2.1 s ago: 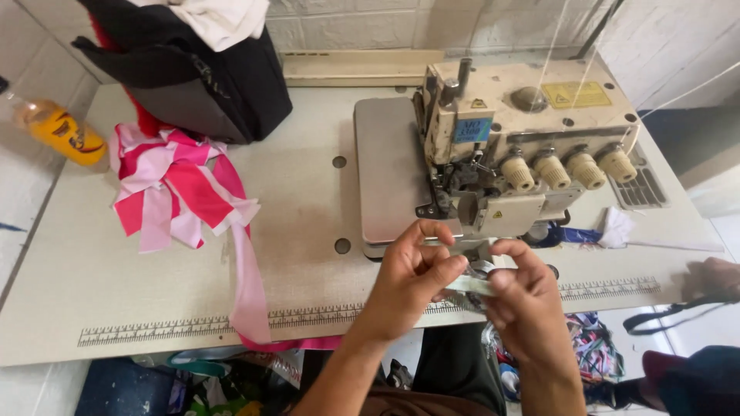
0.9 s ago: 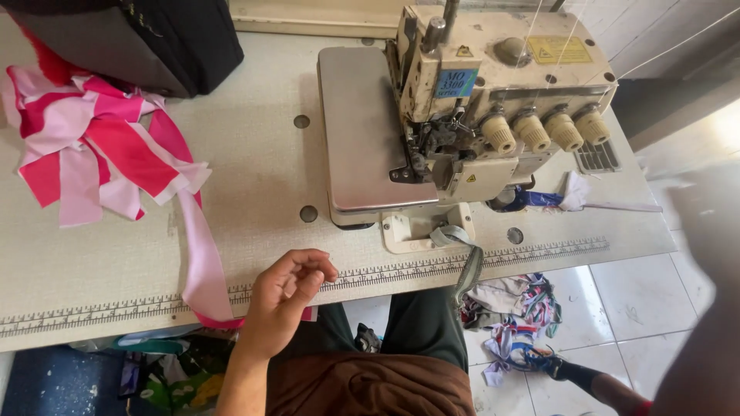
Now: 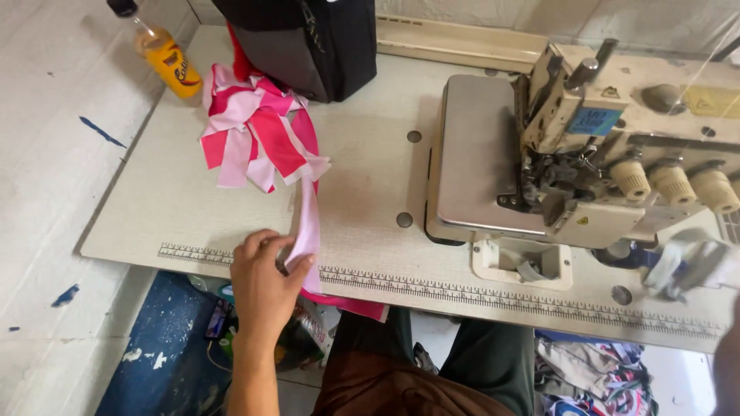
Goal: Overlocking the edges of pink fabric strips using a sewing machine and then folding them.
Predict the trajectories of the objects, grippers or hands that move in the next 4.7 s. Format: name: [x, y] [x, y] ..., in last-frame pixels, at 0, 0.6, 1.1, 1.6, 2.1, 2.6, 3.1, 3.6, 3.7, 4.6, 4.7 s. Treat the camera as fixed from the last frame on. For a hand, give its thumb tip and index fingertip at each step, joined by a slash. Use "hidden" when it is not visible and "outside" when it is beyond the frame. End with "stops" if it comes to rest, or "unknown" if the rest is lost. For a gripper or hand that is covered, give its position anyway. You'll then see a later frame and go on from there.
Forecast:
pale grey-green fabric strip: [682, 263] [671, 253] stops
two-tone pink fabric strip: [306, 245] [452, 313] [449, 344] [435, 326] [465, 349] [461, 332] [464, 326] [462, 343] [471, 336] [506, 297] [505, 295]
left hand: [312, 260]/[292, 243] [467, 394]/[460, 403] [428, 289]/[451, 282] [399, 247]/[437, 237] [471, 306]/[510, 311] [456, 317]/[454, 308] [444, 297]/[454, 288] [436, 318]/[451, 307] [441, 309]/[451, 302] [533, 274]/[528, 241] [539, 262]/[529, 234]
right hand: [716, 302]/[692, 311] [444, 351]/[431, 341] [469, 411]/[460, 410] unknown

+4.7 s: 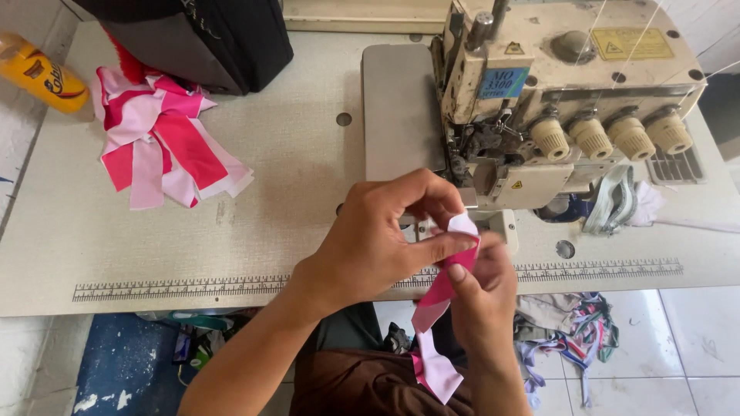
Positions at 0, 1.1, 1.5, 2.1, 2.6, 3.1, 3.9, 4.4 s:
two-tone pink fabric strip: [438, 294] [442, 279] [444, 279] [453, 281] stops
left hand: [474, 247]/[460, 218] [450, 182]/[443, 176] [456, 184]/[444, 184] [455, 198]/[450, 183] [457, 191]/[451, 175] [461, 188]/[450, 174] [412, 238]/[413, 233] [464, 273]/[468, 271]
right hand: [443, 270]/[457, 252] [461, 223]/[446, 231] [465, 233]/[449, 241] [470, 238]/[455, 244] [474, 224]/[458, 231] [473, 221]/[458, 226] [465, 228]/[451, 239] [456, 333]/[456, 308]

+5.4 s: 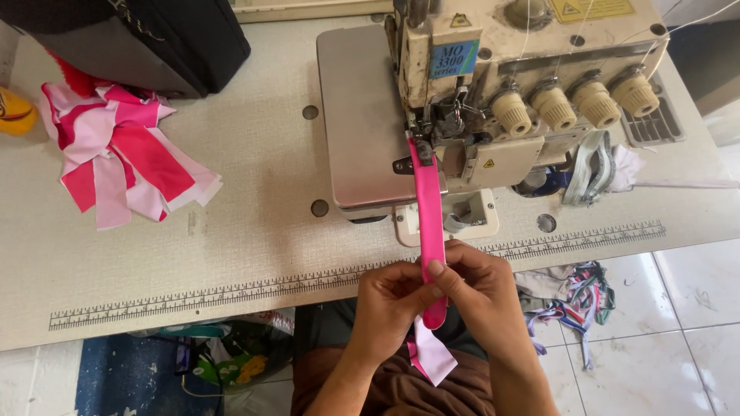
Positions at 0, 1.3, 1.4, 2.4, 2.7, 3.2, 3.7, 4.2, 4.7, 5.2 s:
two-tone pink fabric strip: [432, 263] [426, 241] [428, 240] [439, 239] [437, 228] [431, 204] [429, 201] [430, 201] [429, 202] [433, 198]
left hand: [447, 284]/[440, 294] [430, 290]/[432, 299] [431, 294]/[434, 304] [454, 319]/[450, 315] [448, 306]/[443, 309] [431, 286]/[433, 286] [434, 296]/[437, 291] [436, 302]/[440, 297] [432, 302]/[442, 313] [454, 328]/[448, 326]
right hand: [431, 264]/[426, 274] [441, 225]/[432, 249] [447, 235]/[432, 263] [439, 274]/[439, 286] [436, 253]/[436, 268] [431, 205]/[431, 222] [433, 276]/[421, 266] [427, 284]/[422, 279] [424, 289]/[425, 286] [442, 285]/[445, 296]

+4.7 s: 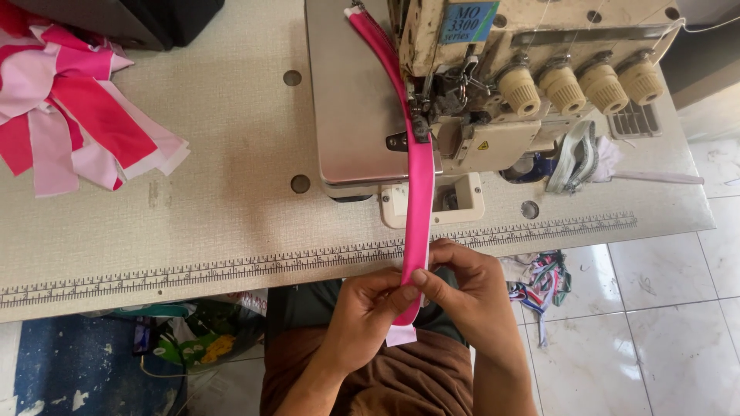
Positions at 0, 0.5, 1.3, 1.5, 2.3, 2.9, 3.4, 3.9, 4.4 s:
two-tone pink fabric strip: [421, 183] [425, 179] [419, 155] [421, 157] [421, 158] [422, 151] stops
left hand: [419, 287]/[428, 298] [441, 314]/[434, 311] [415, 296]/[417, 291] [414, 292]/[421, 293] [424, 297]/[427, 308] [427, 304]/[430, 310] [411, 278]/[416, 271] [412, 280]/[424, 276] [425, 294]/[434, 286]
right hand: [412, 274]/[412, 271] [430, 270]/[432, 281] [417, 213]/[422, 229] [424, 192]/[426, 206] [418, 260]/[416, 275] [428, 237]/[429, 253] [431, 195]/[423, 211] [417, 260]/[414, 268] [429, 261]/[429, 278]

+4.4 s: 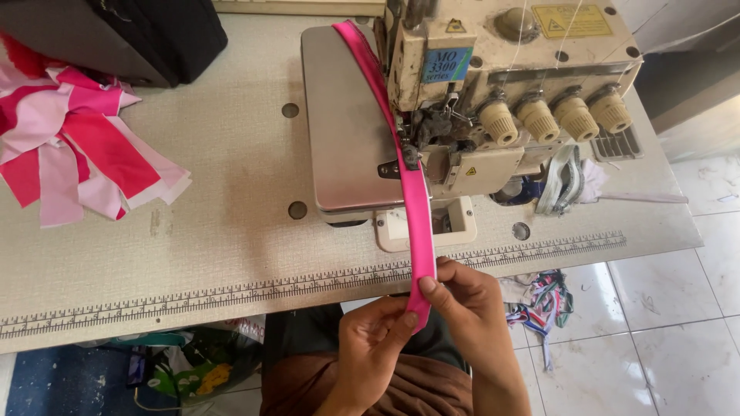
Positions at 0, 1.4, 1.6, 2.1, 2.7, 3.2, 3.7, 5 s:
left hand: [416, 313]/[425, 306] [397, 297]/[414, 298] [403, 301]/[416, 299] [423, 321]/[425, 323] [398, 300]/[405, 293] [405, 306]/[412, 299] [413, 310]/[410, 305] [401, 304]/[409, 302]
right hand: [419, 280]/[420, 297] [406, 280]/[401, 285] [405, 280]/[404, 288] [426, 272]/[427, 286] [417, 223]/[411, 237] [406, 285]/[402, 293] [404, 279]/[404, 295] [417, 217]/[409, 233]

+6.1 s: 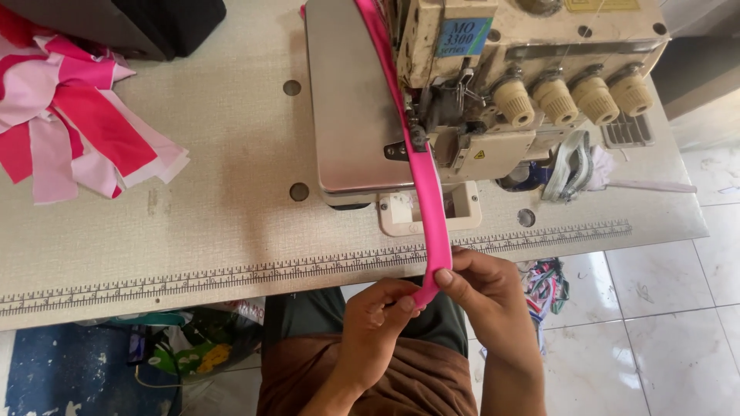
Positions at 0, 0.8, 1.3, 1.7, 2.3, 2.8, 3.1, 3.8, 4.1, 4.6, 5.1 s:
two-tone pink fabric strip: [414, 144] [407, 123] [406, 131] [407, 130] [403, 118] [402, 114] [402, 115] [398, 101] [395, 93] [368, 59] [344, 31]
left hand: [413, 298]/[423, 293] [417, 256]/[408, 235] [427, 252]/[411, 234] [431, 271]/[414, 255] [417, 279]/[416, 265] [416, 226]/[408, 211] [411, 211]/[414, 218] [349, 29]/outside [389, 10]/[373, 2] unknown
right hand: [437, 273]/[431, 283] [428, 192]/[420, 209] [424, 237]/[414, 235] [425, 248]/[418, 261] [425, 211]/[419, 234] [432, 188]/[419, 207] [446, 196]/[422, 207] [427, 198]/[415, 213] [428, 180]/[421, 217] [428, 169]/[432, 198] [422, 222]/[429, 252]

